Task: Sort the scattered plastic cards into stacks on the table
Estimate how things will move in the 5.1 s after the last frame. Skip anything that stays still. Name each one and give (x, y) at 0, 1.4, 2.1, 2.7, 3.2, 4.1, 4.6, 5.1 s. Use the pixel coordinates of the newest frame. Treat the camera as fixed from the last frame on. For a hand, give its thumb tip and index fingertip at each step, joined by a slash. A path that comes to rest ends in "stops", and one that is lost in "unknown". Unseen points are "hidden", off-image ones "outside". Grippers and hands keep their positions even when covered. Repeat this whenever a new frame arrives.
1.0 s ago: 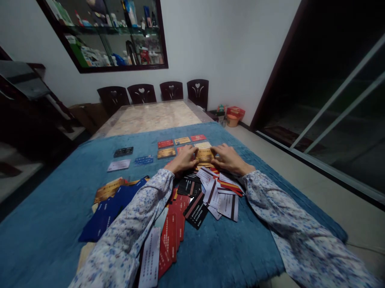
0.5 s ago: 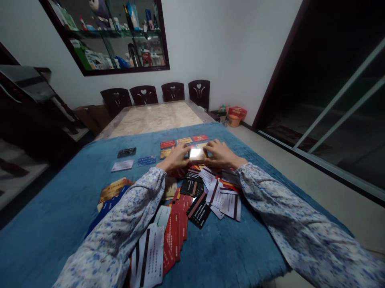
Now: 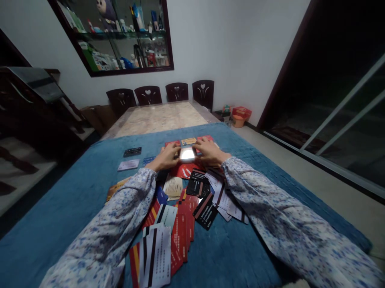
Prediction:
gold plastic card: (188, 153) (172, 152) stops
left hand: (179, 160)/(182, 153) (167, 159)/(169, 158) (167, 159)/(169, 158) (167, 158)/(170, 154) (177, 154)/(180, 150) (203, 164)/(204, 163) (206, 165)/(205, 168) (207, 159)/(205, 166)
right hand: (196, 158)/(193, 153) (183, 157)/(181, 154) (183, 156)/(180, 153) (184, 156)/(180, 150) (195, 149)/(195, 150) (218, 160)/(215, 157) (220, 163)/(215, 161) (222, 158)/(216, 158)

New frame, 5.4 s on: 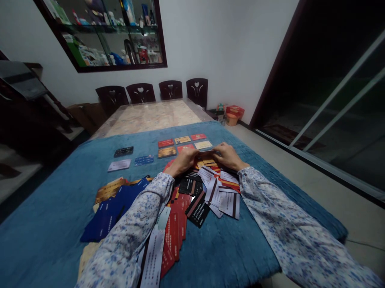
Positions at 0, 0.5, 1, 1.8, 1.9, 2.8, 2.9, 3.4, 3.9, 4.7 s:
gold plastic card: (206, 154) (205, 152) (204, 150) (202, 150) (202, 150) (201, 152) (201, 152) (199, 151) (199, 150) (197, 154)
left hand: (194, 155)/(198, 158) (192, 155)/(196, 158) (192, 156)/(196, 158) (197, 153)/(199, 152) (197, 153)/(199, 154) (189, 155)/(194, 149) (189, 156)/(193, 150) (190, 158)/(194, 151) (189, 157)/(194, 149) (190, 159)/(191, 153)
right hand: (213, 154)/(210, 154) (212, 154)/(209, 154) (211, 150)/(210, 150) (204, 151)/(202, 149) (203, 151)/(201, 151) (209, 152)/(204, 147) (209, 152)/(204, 147) (207, 153)/(201, 147) (206, 155)/(201, 144) (205, 158)/(203, 151)

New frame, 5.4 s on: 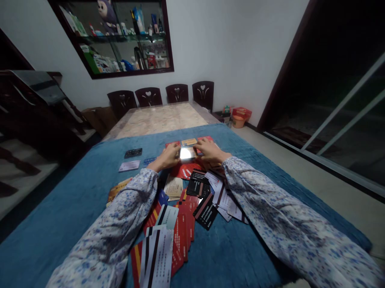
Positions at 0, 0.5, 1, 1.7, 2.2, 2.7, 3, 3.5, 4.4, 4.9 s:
gold plastic card: (188, 153) (175, 152) stops
left hand: (179, 159)/(182, 153) (170, 159)/(171, 153) (169, 159)/(171, 154) (170, 160)/(173, 156) (167, 160)/(171, 158) (168, 160)/(173, 156) (167, 160)/(170, 155) (170, 159)/(173, 156) (195, 178)/(204, 176) (190, 179)/(196, 178)
right hand: (197, 158)/(195, 152) (187, 156)/(184, 152) (184, 155)/(182, 154) (185, 156)/(182, 154) (184, 156)/(182, 153) (185, 156)/(182, 153) (188, 155)/(185, 150) (197, 157)/(194, 153) (203, 167)/(202, 167) (198, 175)/(200, 173)

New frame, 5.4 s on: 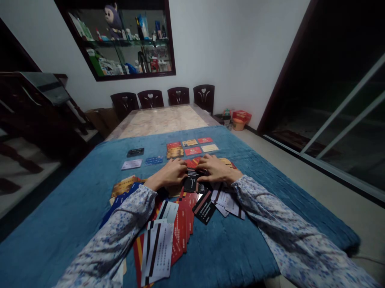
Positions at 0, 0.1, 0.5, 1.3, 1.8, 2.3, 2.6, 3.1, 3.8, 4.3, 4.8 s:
black plastic card: (192, 183) (193, 183) (191, 180) (190, 171) (191, 166) (190, 162) (190, 160) (188, 160) (188, 162) (188, 161) (188, 159)
left hand: (186, 175)/(186, 177) (186, 175)/(185, 177) (186, 177)/(186, 176) (182, 169)/(184, 174) (180, 165)/(185, 167) (179, 165)/(184, 165) (180, 165)/(185, 166) (185, 162)/(189, 161) (177, 165)/(183, 156) (177, 166)/(184, 158) (178, 166)/(185, 155)
right hand: (197, 181)/(196, 173) (197, 181)/(195, 173) (195, 177)/(193, 173) (198, 172)/(194, 169) (200, 167)/(198, 167) (198, 162)/(198, 164) (196, 159)/(196, 159) (191, 159)/(191, 159) (199, 163)/(192, 157) (199, 163)/(190, 156) (196, 165)/(192, 153)

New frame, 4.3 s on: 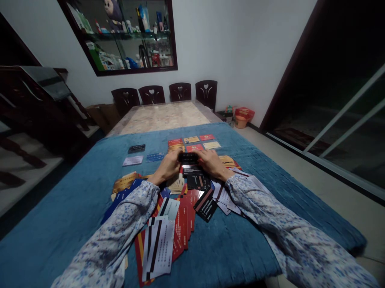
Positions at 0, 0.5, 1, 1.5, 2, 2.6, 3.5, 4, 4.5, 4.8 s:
black plastic card: (189, 158) (188, 156) (174, 153) (147, 150) (136, 149) stops
left hand: (178, 163)/(185, 155) (179, 163)/(186, 152) (167, 161)/(174, 152) (143, 159)/(147, 151) (132, 157)/(137, 150) (131, 156)/(136, 152) (130, 156)/(137, 154) (131, 156)/(137, 153) (129, 157)/(136, 150) (129, 158)/(134, 151)
right hand: (200, 161)/(192, 153) (197, 162)/(193, 150) (186, 160)/(183, 149) (161, 156)/(159, 149) (149, 153)/(148, 148) (146, 154)/(145, 149) unknown

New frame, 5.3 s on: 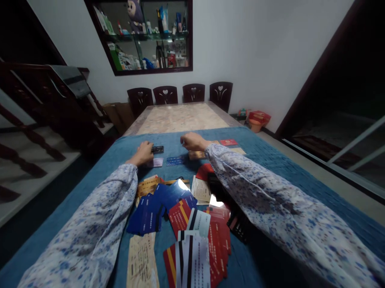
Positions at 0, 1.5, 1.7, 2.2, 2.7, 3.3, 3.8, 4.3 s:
black plastic card: hidden (219, 179) (218, 178) (217, 181) (215, 179) (217, 177) (217, 171) (217, 169)
left hand: (151, 155)/(154, 149) (209, 176)/(212, 174) (209, 182)/(213, 179) (206, 183)/(213, 180) (206, 183)/(211, 179) (209, 177)/(213, 179) (206, 173)/(210, 175) (204, 171)/(211, 170)
right hand: (185, 145)/(181, 144) (226, 171)/(225, 172) (223, 176)/(223, 175) (222, 184)/(221, 177) (221, 182)/(218, 176) (224, 178)/(219, 176) (226, 172)/(221, 172) (223, 171)/(221, 173)

